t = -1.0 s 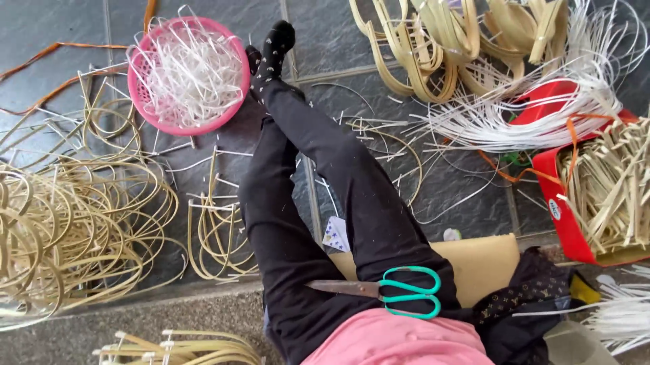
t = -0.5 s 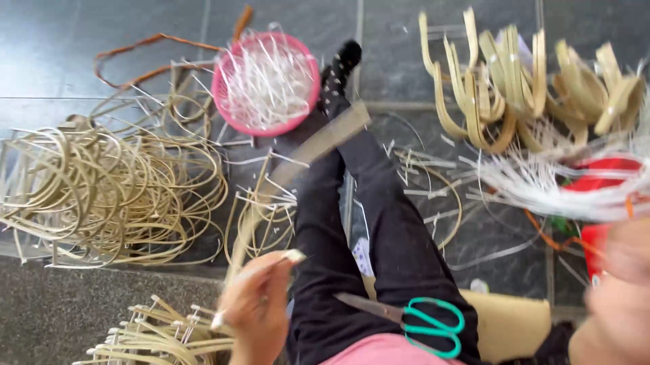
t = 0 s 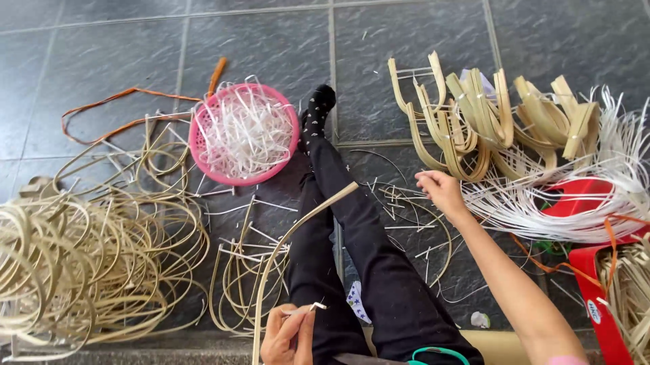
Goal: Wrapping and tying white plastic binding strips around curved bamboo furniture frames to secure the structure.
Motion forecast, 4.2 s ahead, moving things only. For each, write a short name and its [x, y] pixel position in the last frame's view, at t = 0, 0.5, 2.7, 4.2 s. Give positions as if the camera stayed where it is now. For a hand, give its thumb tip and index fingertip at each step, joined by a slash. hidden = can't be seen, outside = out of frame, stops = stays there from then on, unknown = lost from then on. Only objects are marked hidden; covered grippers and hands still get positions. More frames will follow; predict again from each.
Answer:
curved bamboo frame with white crossbar: [284, 239] [282, 212] hidden [261, 295]
left hand: [311, 311]/[308, 303] [314, 252]/[308, 249] unknown
right hand: [423, 177]/[417, 174] [371, 207]/[367, 202] outside outside

